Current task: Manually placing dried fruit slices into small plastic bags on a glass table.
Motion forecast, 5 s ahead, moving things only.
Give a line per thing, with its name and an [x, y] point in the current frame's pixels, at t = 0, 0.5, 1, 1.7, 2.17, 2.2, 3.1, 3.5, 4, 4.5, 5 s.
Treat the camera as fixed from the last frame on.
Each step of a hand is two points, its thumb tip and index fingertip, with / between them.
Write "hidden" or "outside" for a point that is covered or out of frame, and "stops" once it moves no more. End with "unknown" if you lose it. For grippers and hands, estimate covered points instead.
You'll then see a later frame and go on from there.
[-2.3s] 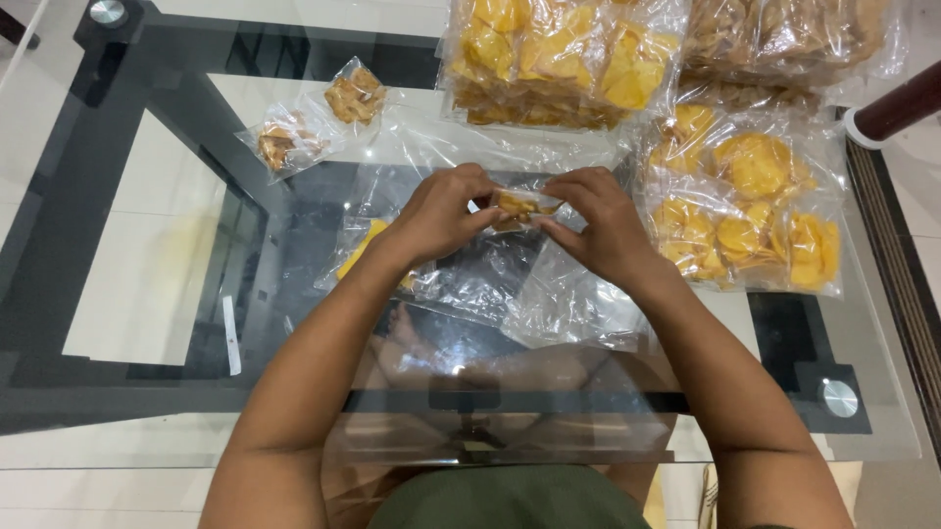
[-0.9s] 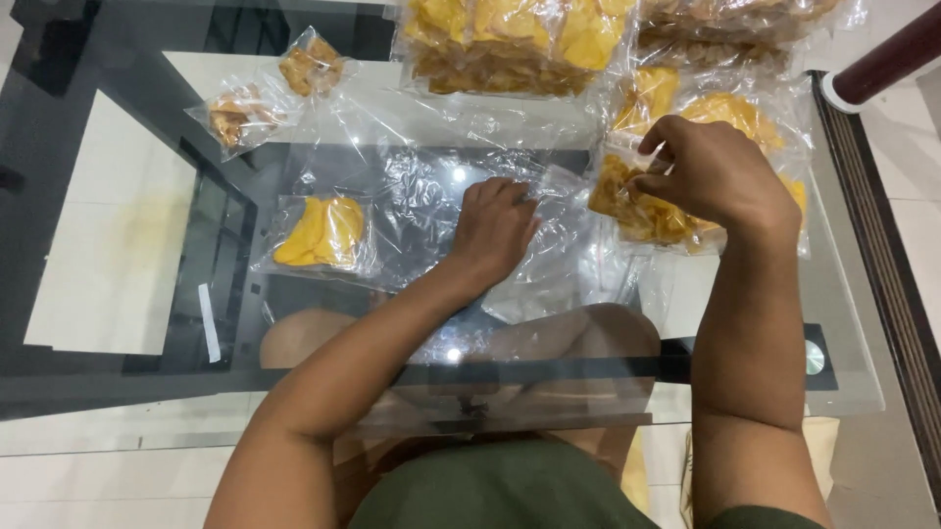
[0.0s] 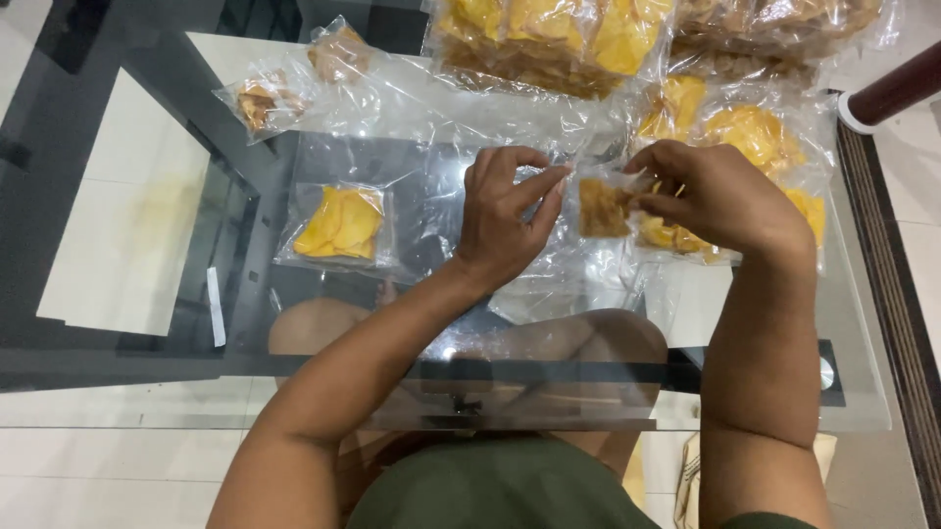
small packet of brown dried fruit: [606, 207] [510, 185] [434, 167] [382, 149] [357, 158] [357, 157] [329, 155] [339, 145] stops
small packet of brown dried fruit: [340, 54] [340, 54] [340, 54] [340, 54] [340, 54] [340, 54] [340, 54] [340, 54] [340, 54] [335, 68] [311, 58]
large clear plastic bag: [448, 198] [443, 203] [466, 220] [461, 226] [469, 225] [470, 225] [431, 198] [448, 201] stops
small packet of yellow mango slices: [340, 223] [340, 223] [340, 223] [368, 231] [357, 231] [357, 231] [340, 229] [344, 221] stops
left hand: [553, 186]/[571, 169] [575, 192]/[588, 174] [618, 251]/[629, 231] [396, 206]/[372, 151] [410, 213]/[391, 151] [411, 215]/[394, 154] [394, 191]/[377, 156] [346, 148]/[331, 100] [310, 121]/[293, 108] [320, 96]/[312, 105] [308, 3]/[324, 4]
right hand: [640, 200]/[633, 174] [572, 203]/[561, 168] [524, 178]/[522, 162] [458, 196]/[456, 179] [454, 224]/[429, 200] [453, 224]/[427, 201] [530, 180]/[553, 153] [734, 79]/[734, 64] [704, 170]/[712, 109] [653, 199]/[653, 126] [600, 194]/[596, 122]

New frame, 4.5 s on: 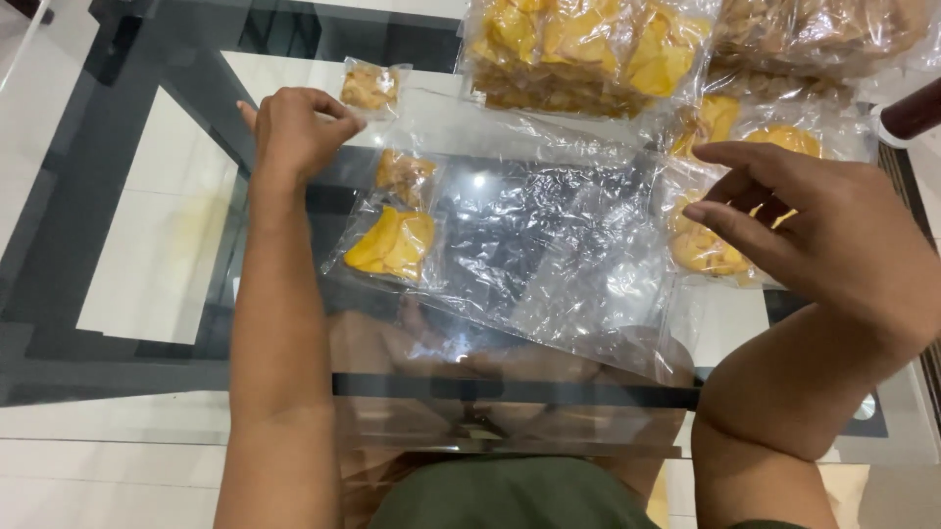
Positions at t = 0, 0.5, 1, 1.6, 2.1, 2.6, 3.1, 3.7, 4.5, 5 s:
small packet of brown dried fruit: [369, 88] [356, 85] [532, 247] [546, 235] [552, 243] [551, 242] [541, 232] [547, 224] [555, 216] [547, 212]
left hand: [355, 116]/[347, 125] [359, 35]/[374, 36] [569, 190]/[574, 148] [538, 143]/[559, 128] [528, 138]/[563, 112] [505, 122]/[549, 131] [536, 140]/[540, 132] [536, 146]/[551, 132] [506, 140]/[541, 132] [536, 150]/[542, 126]
right hand: [698, 226]/[698, 153] [645, 221]/[642, 149] [558, 202]/[547, 191] [585, 144]/[573, 126] [602, 145]/[589, 119] [599, 143]/[579, 133] [606, 145]/[572, 108] [586, 146]/[582, 128] [591, 139]/[580, 129] [592, 145]/[575, 122]

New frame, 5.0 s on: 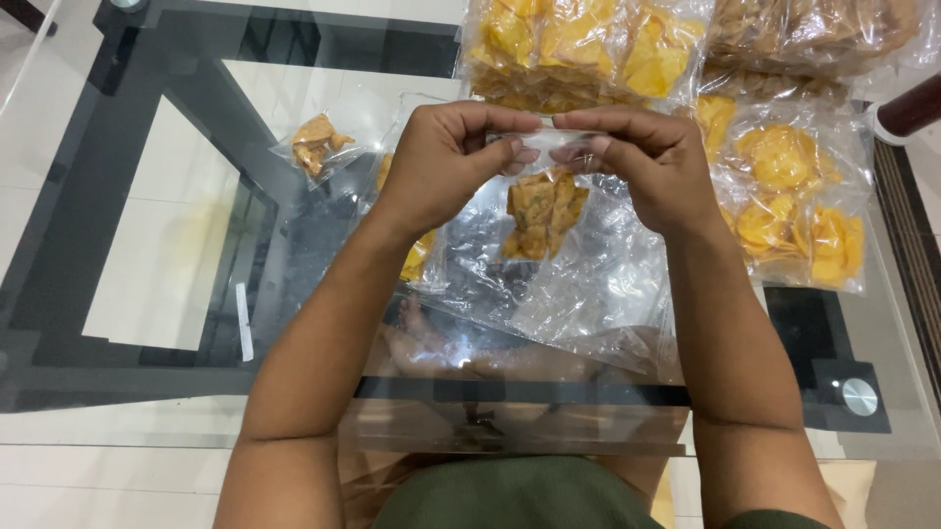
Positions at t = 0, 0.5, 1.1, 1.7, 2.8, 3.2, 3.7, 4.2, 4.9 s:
small packet of brown dried fruit: [544, 209] [545, 196] [541, 171] [522, 152] [565, 95] [678, 91] [762, 178] [722, 224] [718, 226]
left hand: [532, 148]/[539, 124] [523, 143]/[539, 97] [549, 167]/[552, 129] [532, 124]/[535, 114] [562, 168]/[554, 76] [434, 190]/[416, 142] [440, 197]/[416, 151] [439, 197]/[415, 151] [474, 206]/[457, 145]
right hand: [588, 142]/[570, 120] [577, 152]/[575, 122] [579, 137]/[581, 124] [582, 149]/[551, 136] [582, 129]/[580, 105] [717, 117]/[747, 106] [802, 211]/[803, 219] [772, 244]/[778, 236] [759, 236]/[767, 223]

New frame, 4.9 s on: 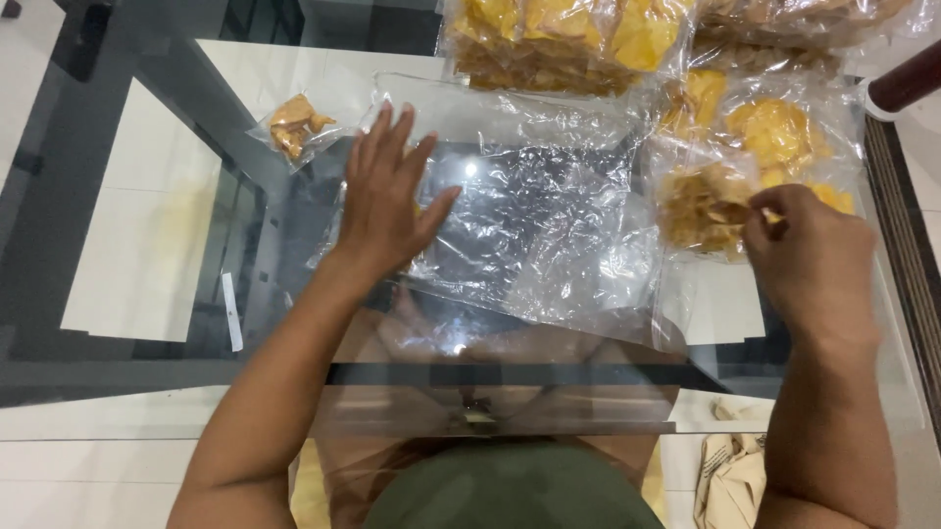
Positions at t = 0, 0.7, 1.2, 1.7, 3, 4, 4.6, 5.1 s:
small packet of brown dried fruit: [706, 206] [621, 234] [690, 208] [666, 210] [673, 216] [453, 156] [406, 118] [386, 107]
large clear plastic bag: [509, 209] [504, 202] [503, 200] [501, 199] [498, 198] [507, 213] [494, 190] [492, 186]
left hand: [457, 190]/[438, 126] [592, 268]/[605, 213] [568, 263]/[563, 201] [603, 267]/[585, 214] [604, 199]/[610, 198] [444, 171]/[403, 118] [448, 185]/[413, 128] [461, 198]/[432, 148]
right hand: [747, 216]/[755, 202] [664, 246]/[659, 234] [727, 229]/[732, 216] [701, 225]/[706, 205] [712, 251]/[717, 225] [508, 221]/[496, 176] [463, 191]/[454, 145] [454, 200]/[437, 156]

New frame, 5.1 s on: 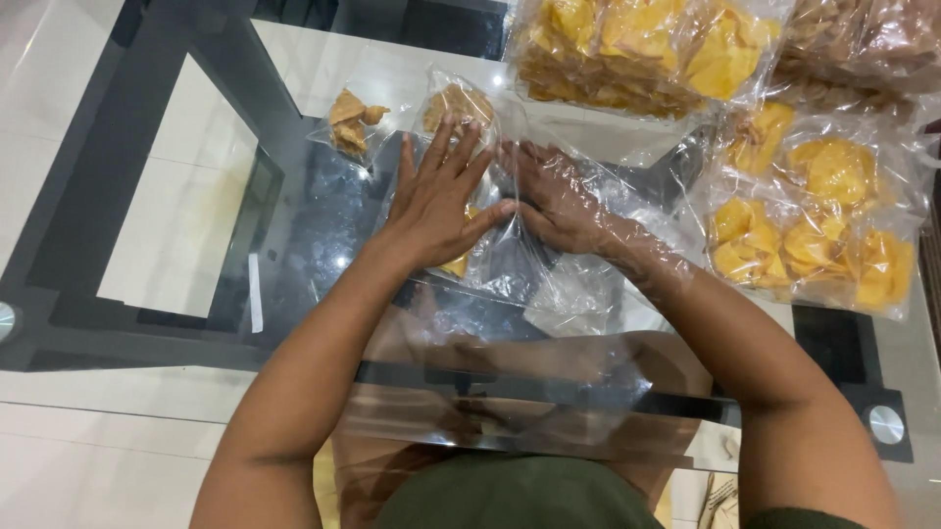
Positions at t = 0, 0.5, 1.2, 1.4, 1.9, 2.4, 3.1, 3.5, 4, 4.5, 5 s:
small packet of orange-brown fruit pieces: [353, 123] [353, 123] [304, 86] [378, 80] [550, 200] [541, 262] [537, 276] stops
large clear plastic bag: [559, 203] [564, 207] [588, 208] stops
left hand: [518, 209]/[489, 154] [503, 182]/[470, 132] [312, 100]/[301, 69] [354, 96]/[352, 77] [538, 220]/[534, 183] [534, 215]/[534, 198] [517, 201]/[526, 180] [507, 204]/[522, 187] [520, 210]/[517, 200] [525, 217]/[524, 192] [515, 212]/[526, 193]
right hand: [505, 208]/[492, 162] [654, 225]/[674, 143] [737, 264]/[728, 183] [677, 285]/[650, 217] [596, 186]/[584, 159] [548, 224]/[552, 196] [560, 203]/[547, 186] [567, 206]/[548, 182] [565, 209]/[544, 196] [551, 219]/[543, 195] [552, 216]/[546, 197]

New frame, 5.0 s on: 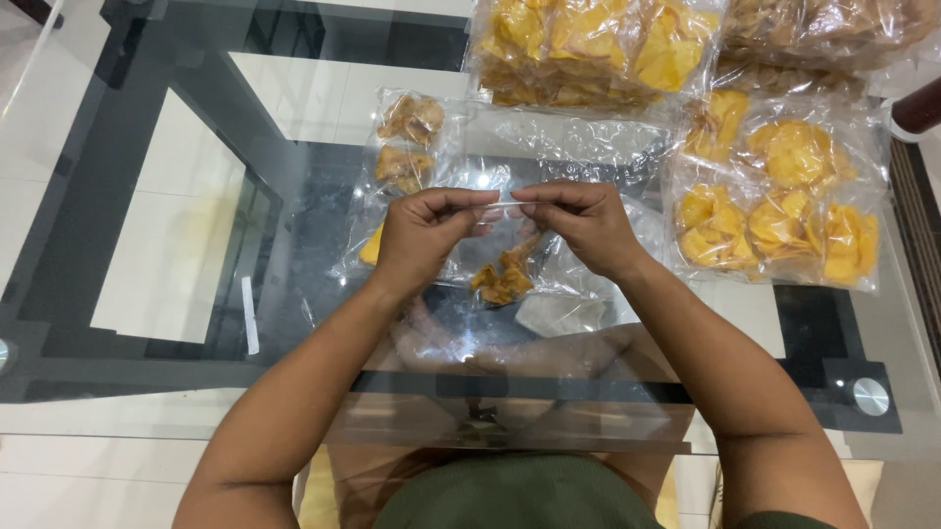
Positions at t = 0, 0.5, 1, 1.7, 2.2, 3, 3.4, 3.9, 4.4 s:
small packet of orange-brown fruit pieces: [504, 267] [504, 260] [498, 257] [497, 250] [494, 235] [440, 184] [496, 167] [581, 120] [809, 120]
left hand: [482, 210]/[491, 191] [488, 212]/[487, 179] [480, 204]/[480, 183] [492, 208]/[488, 182] [489, 204]/[491, 196] [464, 183]/[463, 157] [517, 233]/[524, 184] [471, 195]/[438, 123] [429, 178]/[400, 129]
right hand: [520, 211]/[512, 193] [524, 208]/[516, 193] [538, 204]/[512, 181] [524, 205]/[519, 182] [528, 198]/[519, 181] [525, 205]/[516, 179] [524, 199]/[509, 198] [607, 148]/[607, 148] [816, 144]/[836, 141]

